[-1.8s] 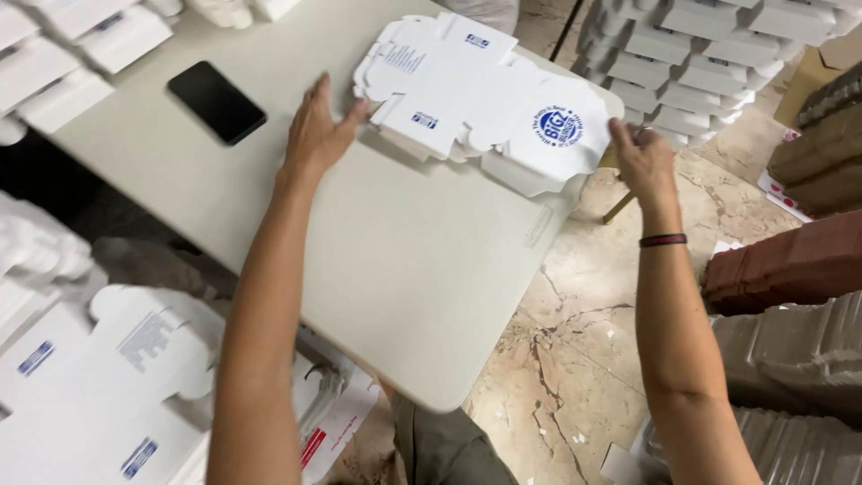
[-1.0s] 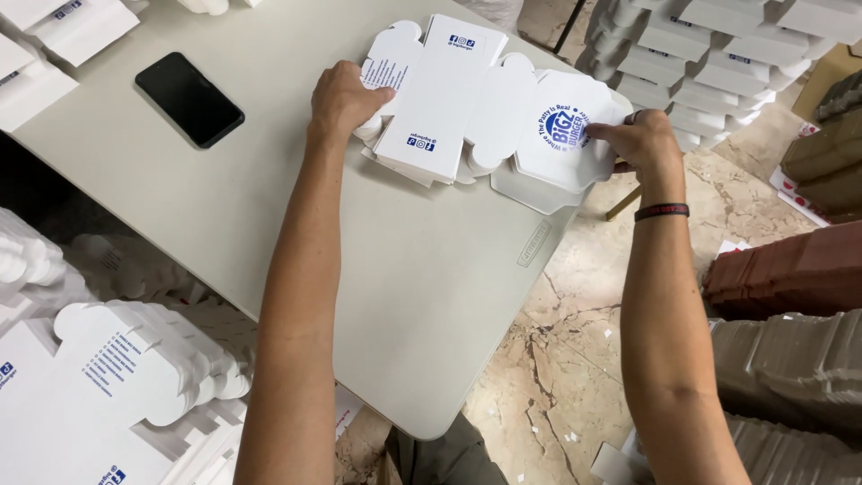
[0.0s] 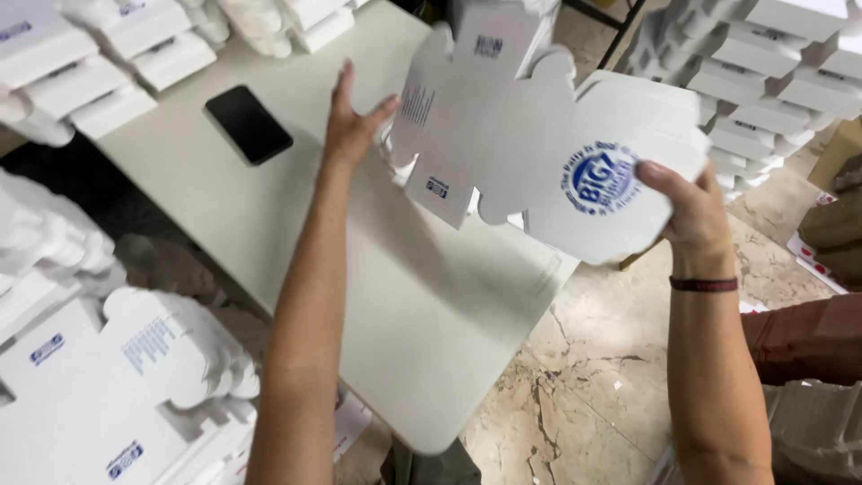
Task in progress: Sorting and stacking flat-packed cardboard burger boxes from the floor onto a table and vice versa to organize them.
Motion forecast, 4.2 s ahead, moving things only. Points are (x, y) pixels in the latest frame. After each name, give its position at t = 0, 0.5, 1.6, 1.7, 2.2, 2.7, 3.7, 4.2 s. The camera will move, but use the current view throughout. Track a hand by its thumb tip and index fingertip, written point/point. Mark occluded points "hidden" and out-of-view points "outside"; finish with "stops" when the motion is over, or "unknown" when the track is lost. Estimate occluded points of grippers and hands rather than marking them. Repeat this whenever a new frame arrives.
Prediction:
stack of flat white BigZ Burger boxes: (528, 141) (486, 290) (431, 324) (430, 321) (422, 299) (429, 293) outside outside
left hand: (396, 102)/(347, 66) (327, 269)/(311, 205) (302, 364)/(185, 313) (308, 362)/(208, 305) (287, 372)/(247, 325) (349, 388)/(298, 371) outside outside
right hand: (637, 173)/(634, 124) (625, 294)/(615, 252) (574, 301)/(590, 244) (573, 301)/(582, 240) (559, 288)/(582, 259) (543, 271)/(577, 253) outside outside

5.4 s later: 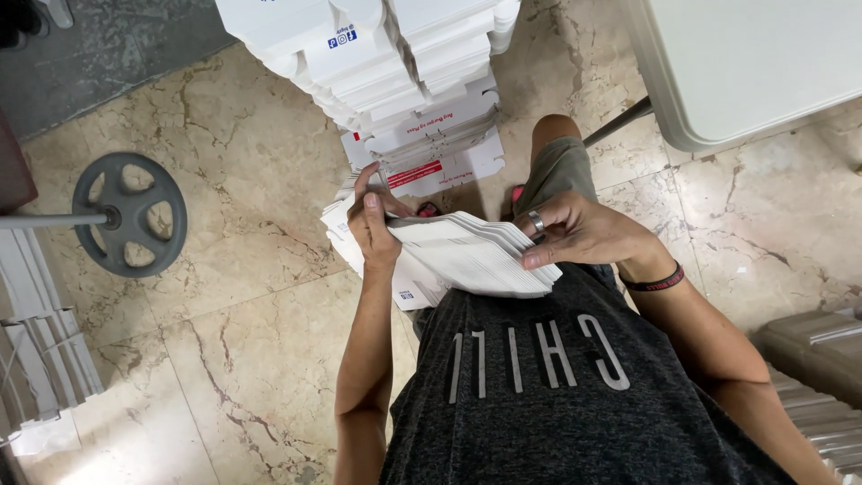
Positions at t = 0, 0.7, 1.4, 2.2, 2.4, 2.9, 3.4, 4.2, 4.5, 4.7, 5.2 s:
stack of flat white BigZ Burger boxes: (451, 253) (438, 243) (413, 244) (428, 252) (422, 253) (422, 250) (427, 251) (425, 249) (426, 244) (425, 237) (421, 237)
left hand: (365, 198)/(408, 221) (350, 197)/(394, 214) (334, 194)/(380, 206) (339, 203)/(381, 213) (337, 201)/(381, 210) (337, 205)/(382, 216) (341, 203)/(384, 216) (342, 205)/(385, 217) (347, 200)/(385, 212) (353, 189)/(384, 203) (343, 198)/(379, 211)
right hand: (520, 262)/(499, 248) (488, 243)/(468, 214) (453, 229)/(427, 212) (466, 217)/(433, 209) (450, 259)/(425, 224) (462, 255)/(434, 214) (469, 221)/(438, 217) (462, 256)/(439, 219) (464, 204)/(438, 201) (447, 233)/(436, 184) (446, 242)/(426, 184)

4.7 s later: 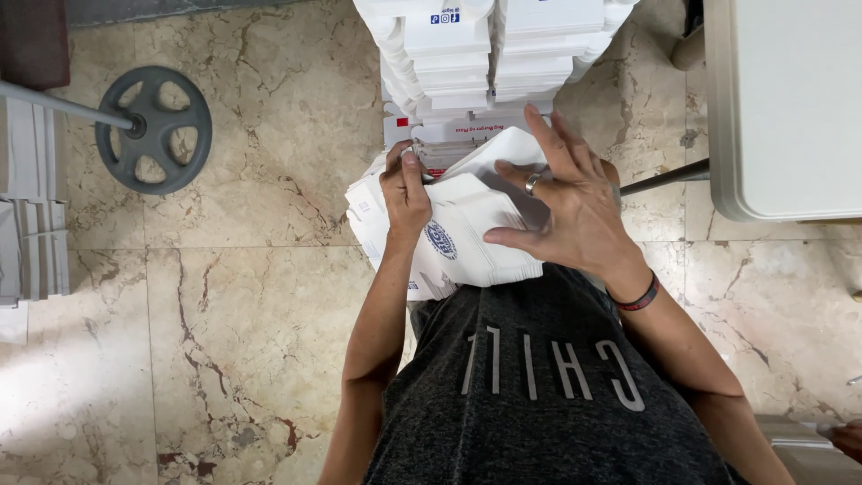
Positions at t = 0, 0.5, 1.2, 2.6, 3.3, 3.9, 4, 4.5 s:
right hand: (495, 221)/(498, 172) (488, 230)/(488, 170) (494, 215)/(491, 164) (492, 231)/(483, 177) (487, 233)/(479, 179) (486, 239)/(474, 180) (485, 231)/(474, 178) (471, 243)/(471, 193)

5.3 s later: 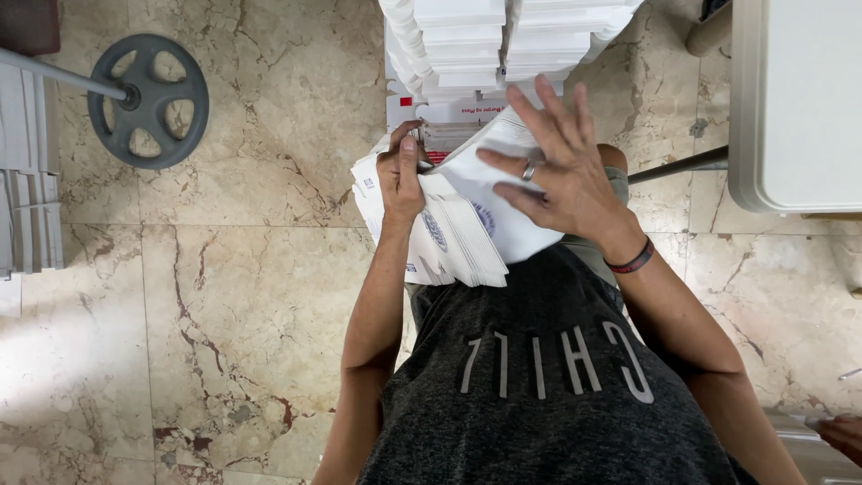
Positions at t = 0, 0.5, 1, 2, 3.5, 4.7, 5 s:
right hand: (487, 189)/(470, 162) (479, 224)/(484, 181) (483, 231)/(477, 182) (480, 233)/(471, 181) (482, 200)/(462, 176) (477, 204)/(456, 174) (471, 226)/(473, 192)

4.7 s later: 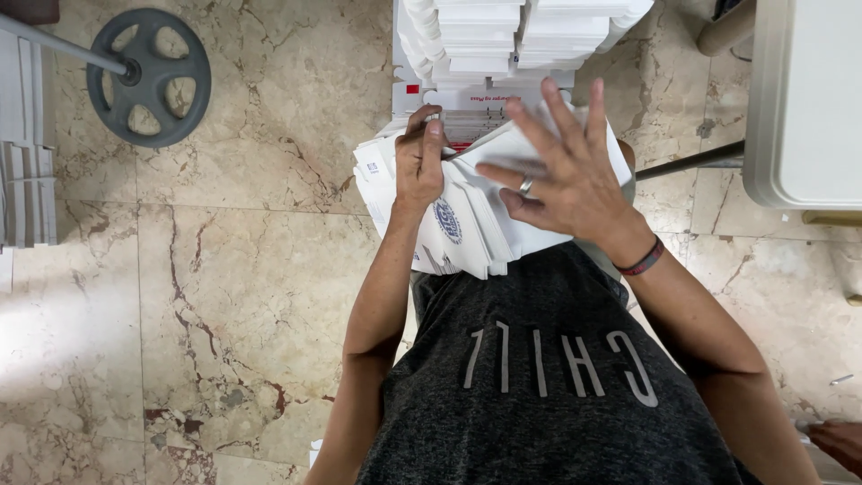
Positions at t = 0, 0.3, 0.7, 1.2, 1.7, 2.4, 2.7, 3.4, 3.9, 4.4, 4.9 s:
stack of flat white BigZ Burger boxes: (474, 197) (477, 195) (477, 200) (476, 198) (477, 195) (478, 200) (478, 201) (481, 198) (480, 200) (481, 201) (553, 168)
left hand: (434, 128)/(445, 160) (439, 125)/(454, 152) (440, 129)/(446, 163) (437, 128)/(446, 162) (448, 123)/(455, 155) (441, 130)/(445, 166) (442, 130)/(443, 166) (451, 123)/(455, 157) (454, 126)/(463, 155) (451, 129)/(457, 162) (628, 60)/(583, 119)
right hand: (491, 187)/(473, 153) (485, 208)/(488, 174) (488, 225)/(480, 174) (487, 203)/(477, 156) (481, 216)/(489, 174) (487, 221)/(481, 178) (486, 221)/(481, 177) (497, 193)/(477, 179) (486, 233)/(478, 177) (487, 235)/(480, 184) (599, 216)/(685, 191)

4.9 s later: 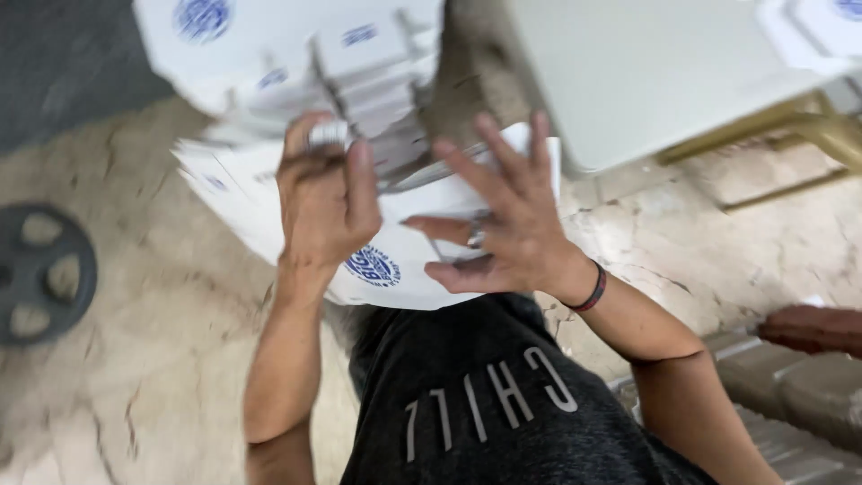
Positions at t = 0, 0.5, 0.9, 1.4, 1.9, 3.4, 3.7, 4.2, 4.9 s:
stack of flat white BigZ Burger boxes: (391, 229) (594, 33) (611, 59) stops
stack of flat white BigZ Burger boxes: (824, 27) (824, 27) (824, 27) outside outside outside outside (560, 238) (369, 287)
left hand: (368, 144)/(376, 190) (766, 64)/(736, 66) outside outside outside outside outside (423, 179)/(462, 169) (277, 304)/(259, 299)
right hand: (420, 261)/(442, 227) (688, 132)/(721, 105) outside outside/(853, 77) outside outside outside (701, 187)/(664, 202) (362, 239)/(396, 229)

